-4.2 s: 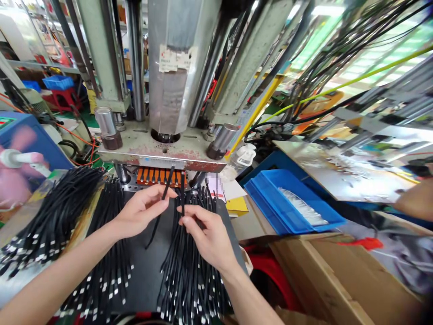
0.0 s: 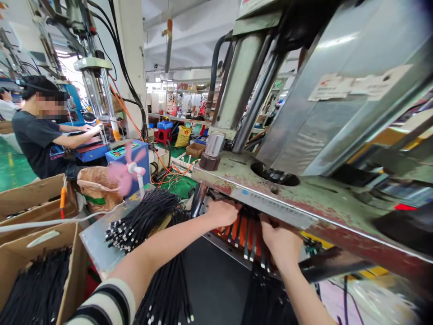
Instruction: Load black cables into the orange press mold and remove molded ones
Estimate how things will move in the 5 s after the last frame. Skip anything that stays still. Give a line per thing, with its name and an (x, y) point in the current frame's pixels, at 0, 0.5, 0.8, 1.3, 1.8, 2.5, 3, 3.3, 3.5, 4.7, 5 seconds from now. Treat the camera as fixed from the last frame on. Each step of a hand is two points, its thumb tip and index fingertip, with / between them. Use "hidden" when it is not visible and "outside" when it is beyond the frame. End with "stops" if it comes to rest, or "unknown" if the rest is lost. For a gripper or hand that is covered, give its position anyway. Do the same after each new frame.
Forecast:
bunch of black cables: (246, 231) (260, 259) (229, 266) (147, 180) (156, 207) hidden hidden hidden hidden hidden hidden
black cable: hidden hidden hidden (183, 254) (185, 252) (224, 213) (225, 209) (226, 220) (222, 221) (230, 214) (230, 214)
black cable: hidden hidden hidden (186, 256) (187, 253) (230, 216) (230, 211) (233, 223) (226, 224) (236, 218) (236, 218)
black cable: hidden hidden hidden hidden hidden hidden hidden hidden hidden (213, 226) (273, 251)
black cable: hidden hidden hidden hidden hidden hidden hidden hidden hidden (282, 281) (304, 275)
left hand: (252, 207)/(245, 208) (281, 284)/(278, 278) (232, 276)/(242, 280) (151, 193)/(148, 188) (168, 234)/(165, 226) (222, 211)/(220, 203) (213, 238)/(227, 229) (231, 218)/(235, 211) (237, 208)/(237, 204) (202, 231)/(200, 229) (248, 249)/(246, 260)
right hand: (263, 212)/(265, 216) (288, 263)/(285, 263) unknown

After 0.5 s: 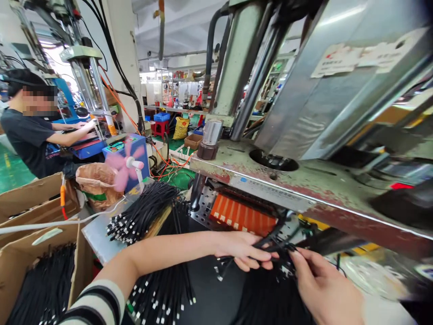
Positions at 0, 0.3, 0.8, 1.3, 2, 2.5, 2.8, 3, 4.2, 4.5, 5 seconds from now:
bunch of black cables: (260, 246) (229, 254) (145, 175) (156, 201) hidden hidden hidden hidden hidden hidden hidden
black cable: hidden hidden (185, 245) (186, 243) (224, 203) (225, 199) (226, 210) (222, 211) (229, 204) stops
black cable: hidden hidden (188, 246) (189, 244) (230, 205) (230, 201) (233, 213) (227, 214) (236, 207) stops
black cable: hidden hidden hidden hidden hidden hidden hidden hidden (207, 215) (255, 234) (261, 239)
black cable: hidden hidden hidden hidden hidden hidden hidden hidden (274, 267) (273, 257) (258, 236)
left hand: (281, 268)/(278, 262) (232, 264)/(242, 266) (150, 188)/(147, 183) (169, 227)/(166, 219) (222, 201)/(220, 193) (214, 228)/(227, 218) (231, 207)/(235, 201) (236, 198)/(236, 194) (202, 222)/(201, 220) (248, 237)/(246, 247) (265, 235)/(249, 236)

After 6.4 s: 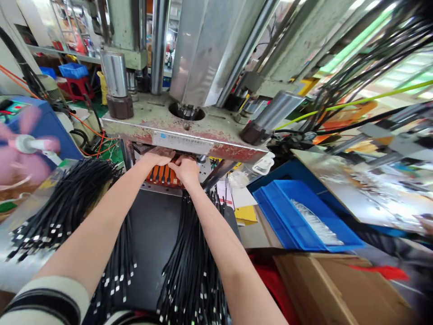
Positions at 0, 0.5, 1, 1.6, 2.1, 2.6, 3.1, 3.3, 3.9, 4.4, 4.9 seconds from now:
black cable: (164, 173) (165, 164) stops
black cable: (169, 175) (172, 165) stops
black cable: hidden (127, 182) (164, 181) (191, 170) (177, 165) (176, 176) (178, 166) stops
black cable: hidden (201, 203) (181, 200) (188, 170) (184, 167) (182, 177) (184, 169) stops
black cable: hidden hidden hidden hidden hidden hidden hidden hidden (140, 197) (192, 199) (195, 177)
black cable: hidden hidden hidden hidden hidden hidden hidden hidden (195, 211) (198, 202) (200, 175)
right hand: (170, 165)/(174, 167) (202, 209)/(204, 214) (181, 209)/(181, 214) (171, 196)/(171, 199) (180, 164)/(178, 165) (183, 169)/(183, 170) (198, 183)/(197, 185) (204, 212)/(205, 219) (197, 213)/(197, 216) (202, 194)/(203, 199) (187, 184)/(190, 190)

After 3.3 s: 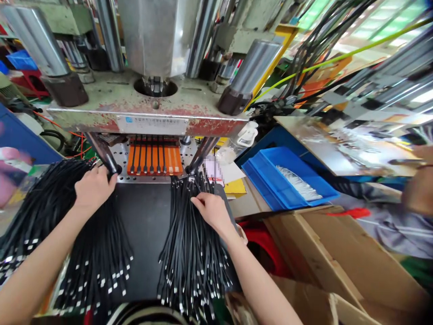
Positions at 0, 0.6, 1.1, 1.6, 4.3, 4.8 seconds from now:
black cable: hidden (119, 196) (174, 188) (174, 164) (170, 156) (170, 156)
black cable: hidden (183, 197) (181, 191) (179, 162) (177, 157) (177, 157)
left hand: (116, 174)/(108, 174) (122, 183)/(116, 186) (184, 181)/(174, 187) (186, 133)/(188, 131) unknown
right hand: (192, 196)/(194, 203) (185, 198)/(185, 202) (179, 182)/(182, 186) (168, 172)/(172, 177) (208, 292)/(208, 292) unknown

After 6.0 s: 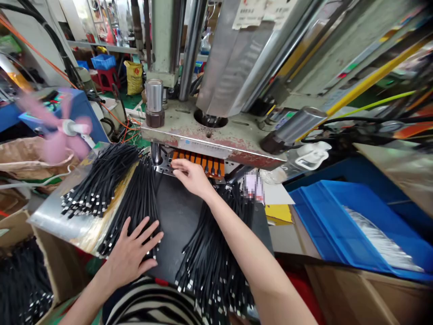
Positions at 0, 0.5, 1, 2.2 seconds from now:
pile of black cables: (135, 208) (131, 211) (130, 227) (130, 227)
black cable: hidden hidden (141, 175) (169, 199)
black cable: hidden hidden (228, 204) (173, 199)
left hand: (155, 254)/(164, 233) (132, 274)/(145, 250) (141, 177)/(136, 177) (167, 161)/(164, 166)
right hand: (175, 171)/(171, 164) (206, 213)/(206, 215) (226, 211)/(231, 197) (168, 220)/(180, 229)

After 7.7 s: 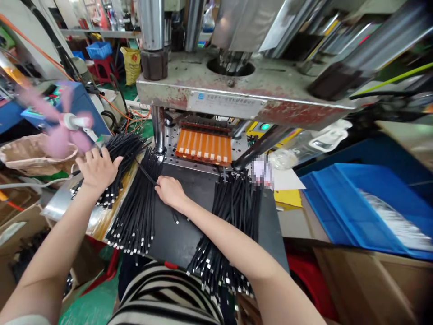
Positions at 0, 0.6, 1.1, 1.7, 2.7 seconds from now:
black cable: (154, 183) (185, 150) (187, 143) (187, 146) (182, 140)
black cable: (157, 183) (189, 150) (192, 143) (193, 146) (188, 141)
left hand: (123, 158)/(107, 151) (196, 137)/(195, 141) (174, 158)/(184, 151) (190, 139)/(193, 133) (173, 154)/(168, 156)
right hand: (158, 187)/(158, 187) (179, 159)/(180, 165) (186, 134)/(187, 140) (195, 129)/(193, 130) (228, 183)/(228, 189)

